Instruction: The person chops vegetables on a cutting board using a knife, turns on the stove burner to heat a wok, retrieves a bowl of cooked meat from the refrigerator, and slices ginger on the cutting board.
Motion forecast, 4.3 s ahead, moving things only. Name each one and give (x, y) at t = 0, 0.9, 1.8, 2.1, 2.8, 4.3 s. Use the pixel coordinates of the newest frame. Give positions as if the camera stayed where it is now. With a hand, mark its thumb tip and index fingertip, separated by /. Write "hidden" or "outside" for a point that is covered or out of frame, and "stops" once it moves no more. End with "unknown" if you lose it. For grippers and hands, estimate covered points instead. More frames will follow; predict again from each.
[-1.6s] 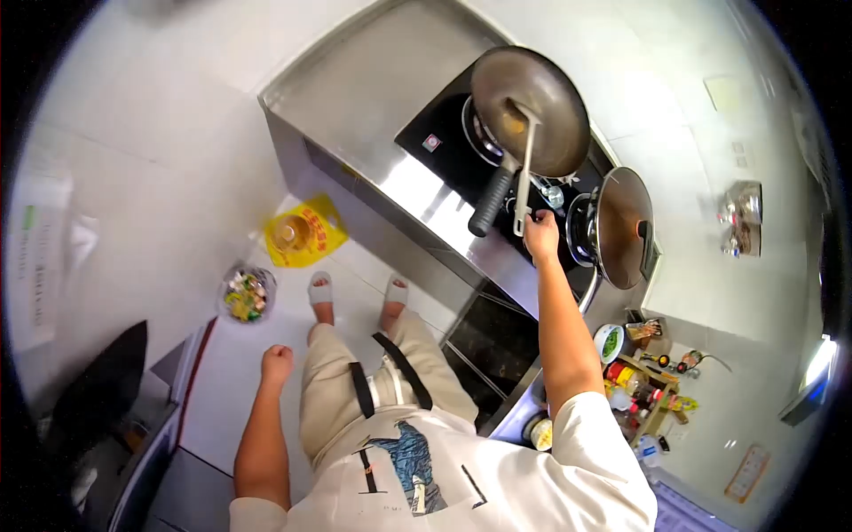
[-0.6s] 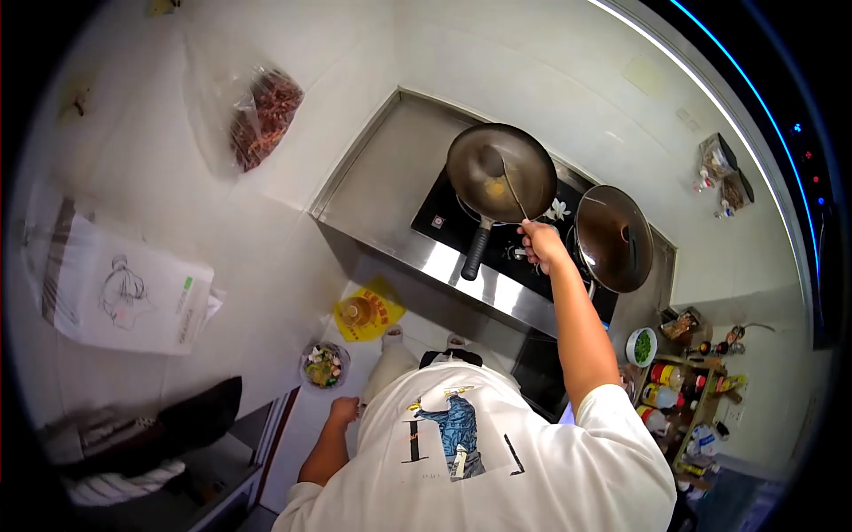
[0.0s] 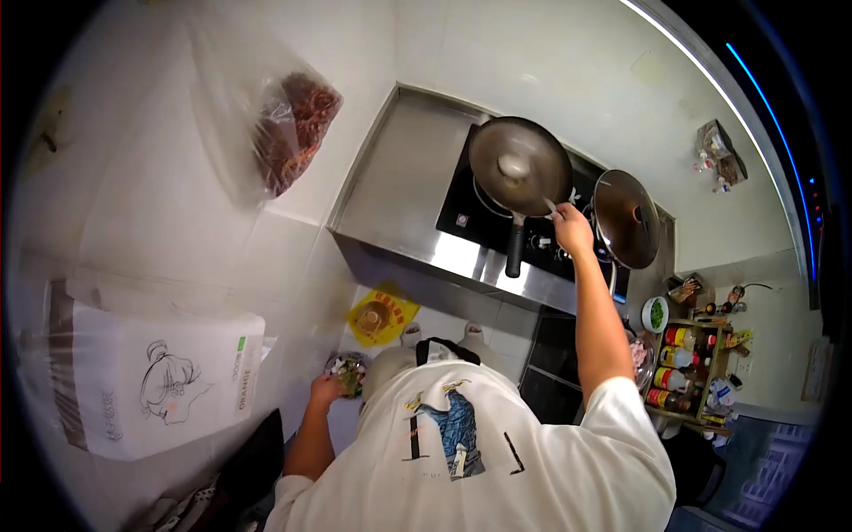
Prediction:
metal spatula: (532, 188) (533, 193) (544, 219) (544, 219) (544, 219) hidden
left hand: (337, 376)/(340, 379) (345, 376)/(346, 382) (453, 392)/(448, 397) (483, 403)/(474, 407) (462, 384)/(454, 384) outside/(463, 531)
right hand: (555, 212)/(560, 212) (542, 242)/(553, 225) (513, 474)/(510, 477) (515, 492)/(511, 495) (526, 477)/(520, 478) unknown

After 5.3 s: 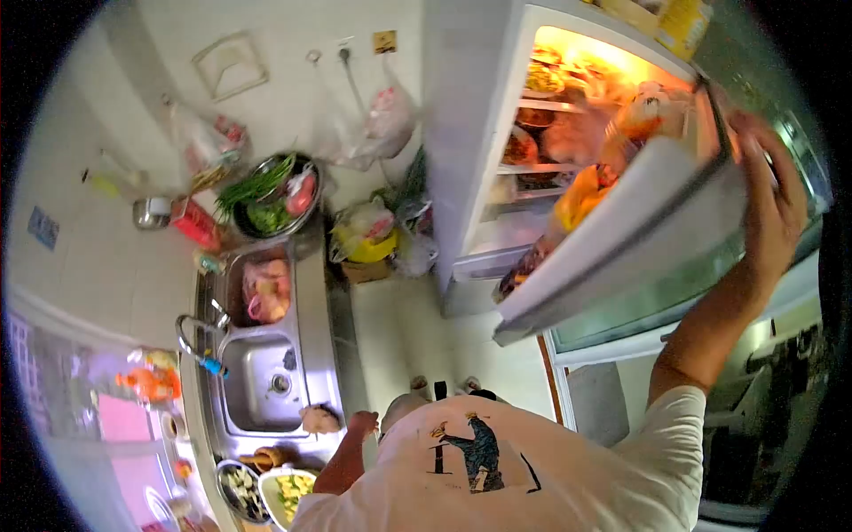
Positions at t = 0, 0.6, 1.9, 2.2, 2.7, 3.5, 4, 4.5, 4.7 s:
refrigerator door: (632, 233) (703, 258) (717, 202) stops
steel bowl of cooked meat: hidden hidden hidden hidden hidden (529, 48) (537, 47) (575, 97) (571, 141)
left hand: (381, 419)/(378, 415) (389, 362)/(386, 359) (578, 156)/(573, 145) (563, 173)/(556, 167) (560, 174)/(553, 168) (559, 166)/(552, 163) (555, 135)/(553, 138) (545, 104)/(557, 114) (541, 129)/(551, 135)

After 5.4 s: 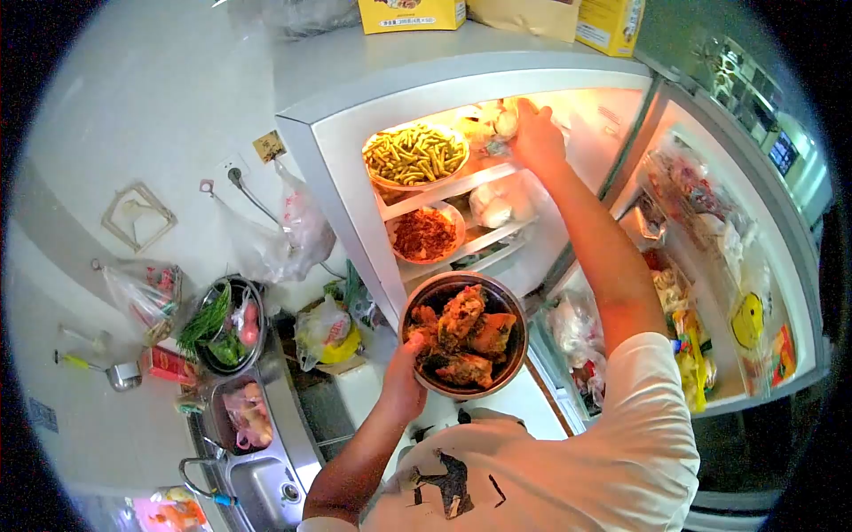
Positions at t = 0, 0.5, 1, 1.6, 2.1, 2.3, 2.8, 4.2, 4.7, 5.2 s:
refrigerator door: (706, 259) (706, 259) (706, 259) (688, 323) (575, 416) (510, 353) (462, 277) hidden hidden hidden
steel bowl of cooked meat: (463, 334) (471, 321) (450, 376) (368, 455) (328, 451) (296, 464) (263, 504) outside outside outside
left hand: (414, 336)/(431, 322) (422, 330)/(436, 318) (396, 371)/(415, 356) (326, 443)/(346, 424) (294, 445)/(313, 429) (268, 461)/(291, 439) (253, 525)/(262, 496) outside outside outside
right hand: (519, 136)/(522, 103) (495, 106)/(497, 95) (552, 416)/(556, 419) (642, 432)/(657, 418) (503, 460)/(515, 453) (446, 417)/(465, 420) (392, 350)/(414, 373) outside outside outside

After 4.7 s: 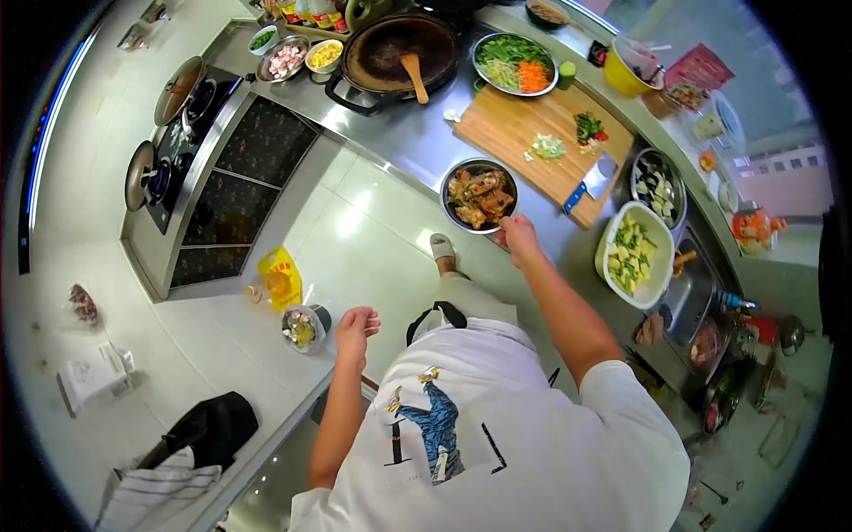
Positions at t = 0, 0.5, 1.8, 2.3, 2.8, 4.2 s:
steel bowl of cooked meat: (479, 196) (448, 159) stops
crumpled white tissue: (451, 116) (451, 116) (451, 121) (420, 123) (377, 168) (387, 139)
left hand: (365, 308)/(371, 309) (306, 324)/(310, 328) (263, 277)/(268, 282) (320, 158)/(325, 153) (374, 153)/(382, 149) (346, 206)/(340, 205)
right hand: (502, 217)/(500, 219) (488, 190)/(483, 202) (449, 118)/(458, 113) (417, 115)/(423, 117) (382, 163)/(381, 158) (537, 172)/(539, 174)

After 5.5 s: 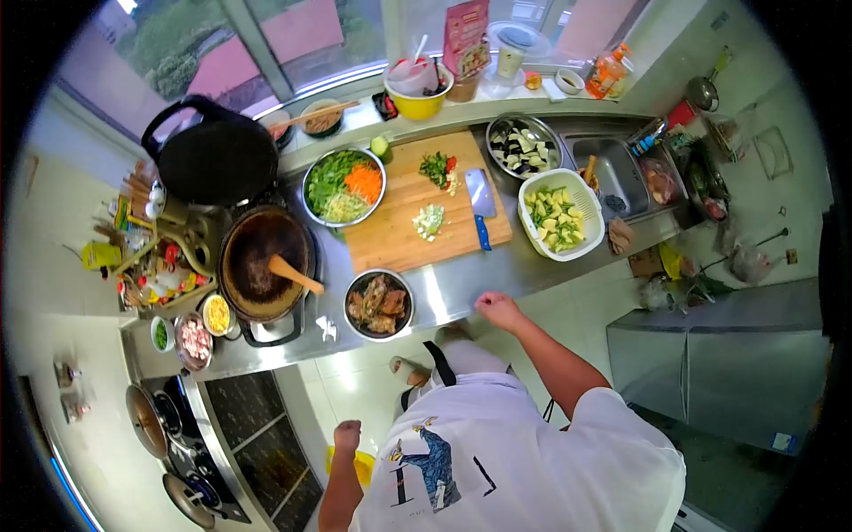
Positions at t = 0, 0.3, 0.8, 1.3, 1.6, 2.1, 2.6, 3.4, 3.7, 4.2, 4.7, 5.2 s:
black electric griddle lid: (216, 157) (216, 157) (216, 157) (216, 157) (205, 162) (204, 195) (205, 196) (236, 249) (251, 261) (259, 266) (255, 265) (250, 262)
left hand: (359, 422)/(359, 425) (372, 412)/(373, 417) (392, 336)/(395, 341) (282, 170)/(280, 172) (184, 86)/(176, 82) (166, 131)/(164, 130) (159, 148)/(161, 137) (214, 321)/(211, 308) (253, 344)/(251, 334) (273, 344)/(271, 340) (289, 336)/(277, 332) (337, 367)/(335, 373)
right hand: (477, 304)/(480, 306) (514, 170)/(514, 178) (501, 139)/(501, 145) (476, 182)/(477, 189) (449, 188)/(451, 194) (437, 183)/(439, 187) (441, 179)/(443, 184) (450, 213)/(450, 216) (448, 227)/(449, 229) (455, 234)/(456, 234) (481, 247)/(482, 249) (524, 252)/(524, 254)

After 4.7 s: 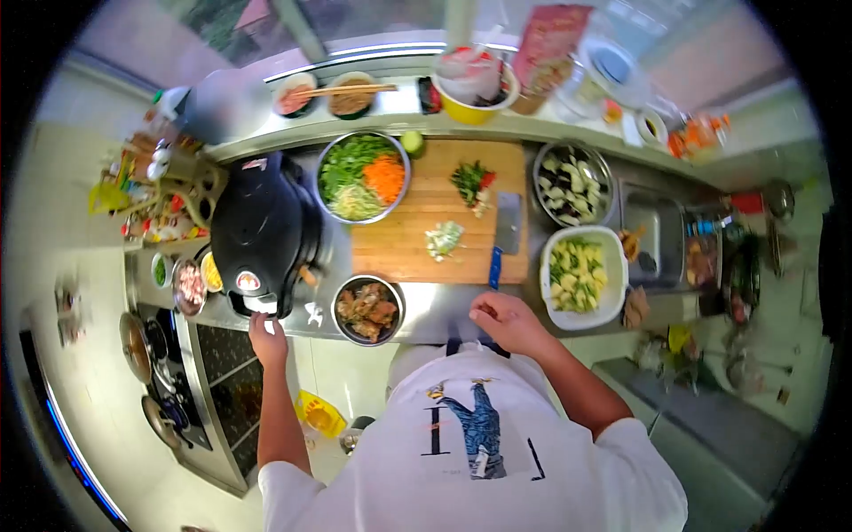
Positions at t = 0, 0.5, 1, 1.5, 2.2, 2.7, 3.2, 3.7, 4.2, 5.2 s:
steel bowl of shredded vegetables: (362, 177) (362, 177) (362, 177) (362, 177) (362, 177) (320, 254) (339, 223) (362, 182) stops
left hand: (275, 321)/(265, 314) (316, 355)/(313, 358) (336, 365)/(333, 367) (377, 330)/(382, 339) (358, 211)/(367, 210) (307, 308)/(315, 306) (328, 271)/(335, 269) (352, 219)/(357, 219) (364, 241)/(370, 243) (455, 313)/(457, 318)
right hand: (476, 315)/(479, 313) (523, 323)/(523, 322) (532, 320)/(532, 319) (538, 319)/(539, 318) (538, 335)/(539, 335) (514, 323)/(517, 320) (508, 322)/(511, 319) (513, 341)/(516, 340) (522, 348)/(523, 350) (573, 318)/(563, 333)

